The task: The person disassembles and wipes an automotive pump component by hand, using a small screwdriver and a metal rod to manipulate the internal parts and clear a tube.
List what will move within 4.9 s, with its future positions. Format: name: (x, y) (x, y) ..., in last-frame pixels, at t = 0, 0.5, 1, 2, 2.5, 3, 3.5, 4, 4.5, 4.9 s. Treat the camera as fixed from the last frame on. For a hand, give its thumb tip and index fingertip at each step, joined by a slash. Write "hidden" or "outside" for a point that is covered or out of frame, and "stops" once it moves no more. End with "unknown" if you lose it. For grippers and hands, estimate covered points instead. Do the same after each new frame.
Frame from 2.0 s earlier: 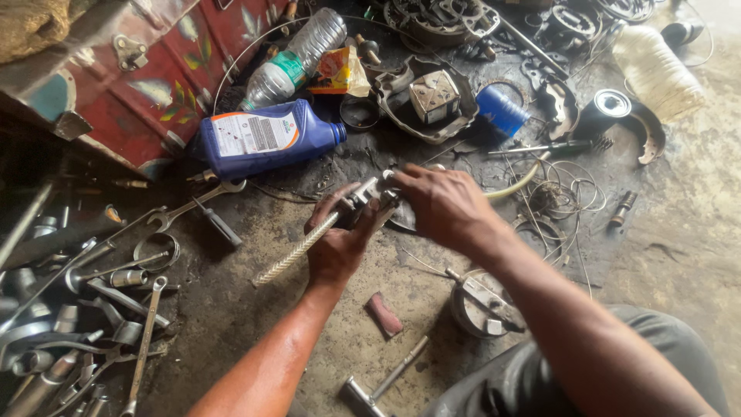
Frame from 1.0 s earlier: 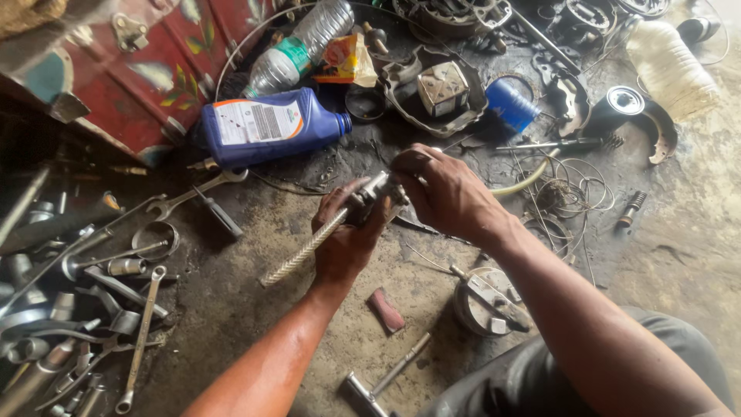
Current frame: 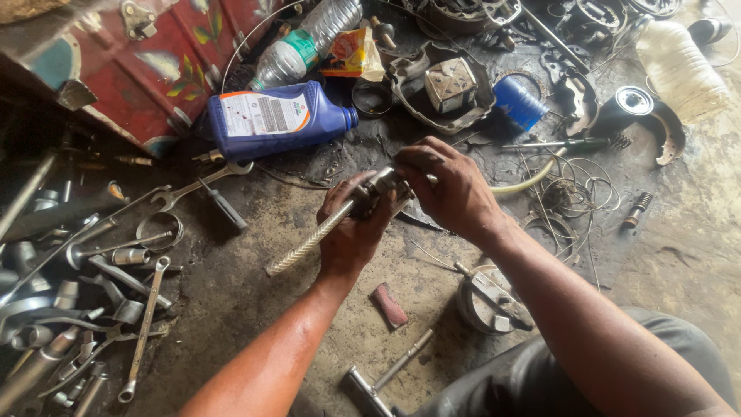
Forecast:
round metal pump with hoses: (373, 191) (376, 191) (382, 188) (356, 186) (364, 147) (327, 144) (328, 150) (323, 143) (330, 150) (318, 146)
flat metal scraper blade: (410, 160) (413, 163) (431, 151) (463, 127) (523, 80) (417, 134) (387, 141) (390, 148) (387, 141) (379, 154)
left hand: (393, 196)/(374, 175) (394, 198)/(377, 178) (384, 189)/(370, 175) (226, 127)/(292, 158) (291, 151)/(315, 117) (257, 158)/(275, 123) (264, 153)/(288, 126) (255, 152)/(271, 128) (258, 155)/(286, 137) (244, 150)/(279, 121)
right hand: (402, 170)/(399, 162) (401, 175)/(399, 165) (451, 186)/(443, 189) (446, 140)/(428, 149) (491, 93)/(483, 88) (431, 153)/(439, 115) (408, 166)/(403, 158) (405, 171)/(405, 168) (411, 170)/(402, 162) (412, 177)/(401, 170)

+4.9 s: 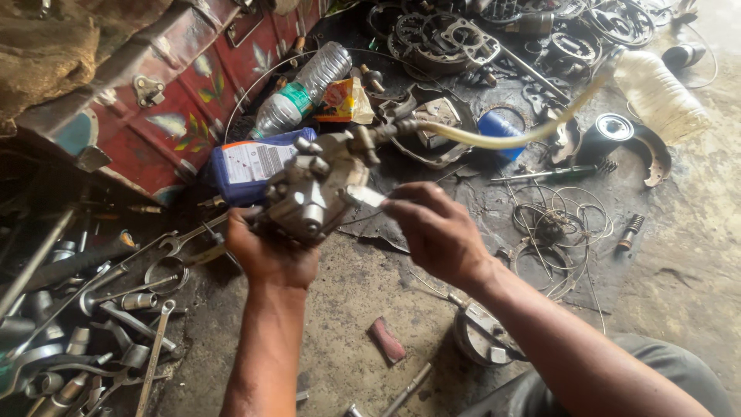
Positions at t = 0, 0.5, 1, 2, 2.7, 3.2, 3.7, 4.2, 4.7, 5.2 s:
round metal pump with hoses: (315, 191) (329, 200) (348, 199) (340, 205) (337, 223) (347, 222) (347, 218) (350, 207) (309, 203) (309, 254)
flat metal scraper blade: (368, 197) (387, 181) (415, 185) (396, 190) (393, 208) (393, 202) (395, 203) (393, 189) (405, 183) (370, 234)
left hand: (248, 200)/(279, 171) (272, 206)/(300, 176) (292, 211)/(327, 190) (282, 207)/(317, 180) (290, 223)/(326, 209) (302, 218)/(336, 206) (299, 219)/(336, 204) (302, 212)/(322, 205) (251, 203)/(273, 189) (259, 231)/(278, 240)
right hand: (400, 216)/(389, 210) (405, 199)/(399, 195) (417, 189)/(410, 187) (401, 202)/(407, 204) (390, 213)/(400, 221) (395, 208)/(399, 210) (395, 213)/(405, 213) (398, 203)/(405, 211) (426, 200)/(419, 205) (389, 225)/(377, 228)

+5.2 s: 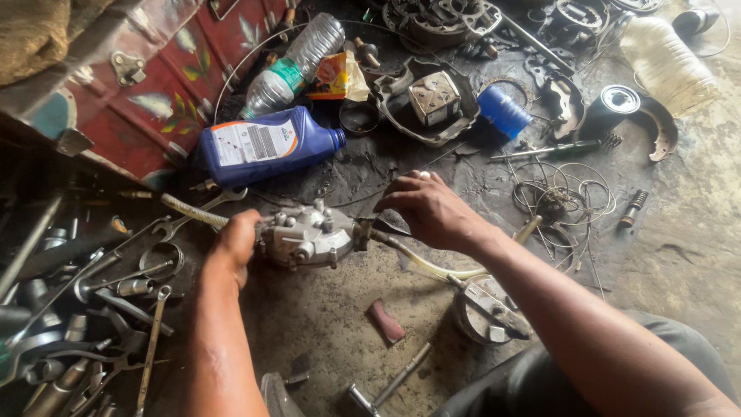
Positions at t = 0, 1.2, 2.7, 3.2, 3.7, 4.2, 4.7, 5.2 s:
round metal pump with hoses: (309, 236) (312, 236) (309, 231) (318, 219) (313, 216) stops
flat metal scraper blade: (370, 217) (362, 206) (359, 200) (371, 204) (360, 201) (344, 217) (367, 205) (354, 208)
left hand: (258, 213)/(277, 223) (263, 212)/(278, 221) (259, 204)/(271, 216) (295, 190)/(276, 204) (279, 186)/(269, 205) stops
right hand: (390, 207)/(378, 210) (366, 222)/(362, 210) (389, 205)/(372, 200) (381, 209)/(373, 203) (369, 195)/(356, 192) (353, 212)/(339, 215) (381, 195)/(361, 196) (360, 214)/(350, 212)

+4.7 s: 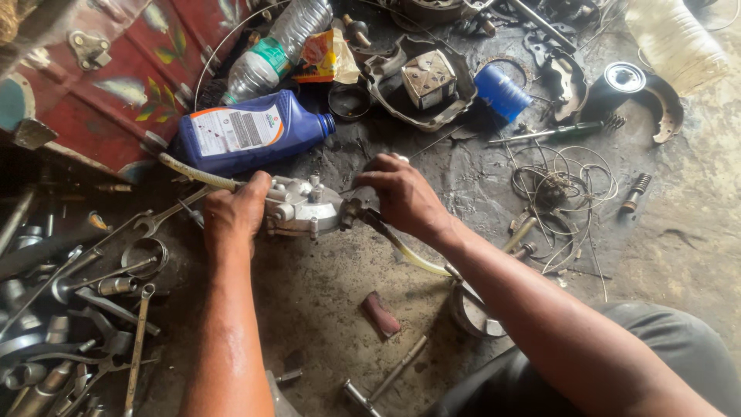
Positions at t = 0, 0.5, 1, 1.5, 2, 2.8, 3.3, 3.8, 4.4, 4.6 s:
round metal pump with hoses: (302, 207) (304, 204) (304, 205) (316, 209) stops
flat metal scraper blade: (359, 195) (346, 199) (368, 190) (349, 175) (340, 197) (335, 188) (335, 193) (343, 199) (350, 199) (349, 200)
left hand: (264, 177)/(256, 199) (266, 173)/(258, 196) (264, 172)/(256, 198) (265, 168)/(256, 198) (268, 169)/(264, 198) (274, 168)/(267, 197) (276, 170)/(269, 197) (274, 168)/(267, 201) (279, 171)/(276, 210) (280, 172)/(279, 208)
right hand: (373, 184)/(352, 185) (352, 205)/(341, 203) (383, 175)/(367, 177) (368, 174)/(352, 171) (351, 205)/(344, 198) (344, 195)/(339, 182) (345, 198)/(339, 188) (351, 199)/(332, 190) (362, 203)/(346, 198) (357, 194)/(354, 196)

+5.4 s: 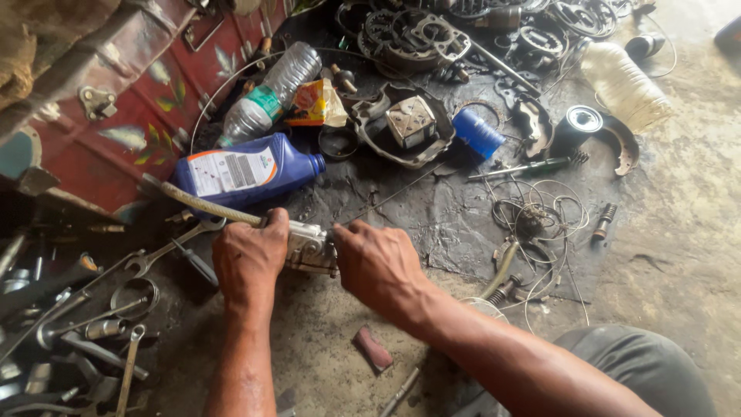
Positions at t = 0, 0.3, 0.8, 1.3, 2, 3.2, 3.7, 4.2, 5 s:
flat metal scraper blade: (331, 237) (332, 237) (337, 223) (326, 234) (328, 234) (327, 237) (330, 245) (350, 233) (349, 239)
left hand: (277, 207)/(263, 241) (278, 207)/(268, 241) (268, 208)/(258, 237) (264, 208)/(253, 239) (261, 211)/(253, 241) (259, 212)/(252, 243) (257, 224)/(256, 241) (266, 226)/(267, 229) (266, 226)/(262, 237)
right hand: (349, 243)/(340, 233) (348, 249)/(341, 227) (348, 214)/(345, 210) (339, 238)/(333, 228) (339, 238)/(330, 230) (341, 236)/(341, 234) (332, 250)/(330, 244) (349, 235)/(350, 227) (345, 247)/(348, 250)

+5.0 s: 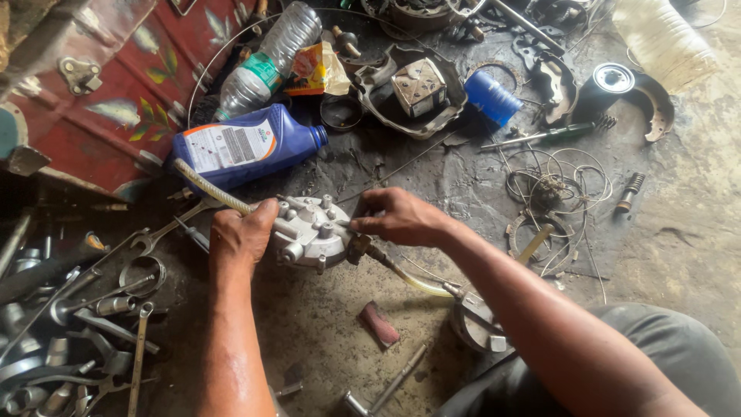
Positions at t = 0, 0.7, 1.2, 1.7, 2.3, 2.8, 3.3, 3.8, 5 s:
flat metal scraper blade: (357, 218) (349, 210) (347, 211) (346, 186) (336, 207) (330, 206) (364, 162) (375, 166) (373, 158)
left hand: (271, 204)/(269, 215) (269, 203)/(267, 215) (271, 200)/(269, 209) (275, 201)/(272, 213) (279, 200)/(279, 217) (279, 202)/(277, 220) (261, 206)/(273, 164) (285, 206)/(288, 161) (268, 210)/(279, 163)
right hand: (353, 225)/(357, 229) (352, 213)/(349, 207) (351, 220)/(352, 219) (352, 194)/(343, 169) (344, 202)/(339, 198) (334, 201)/(338, 211) (372, 149)/(364, 159) (386, 165)/(373, 173) (387, 148)/(371, 154)

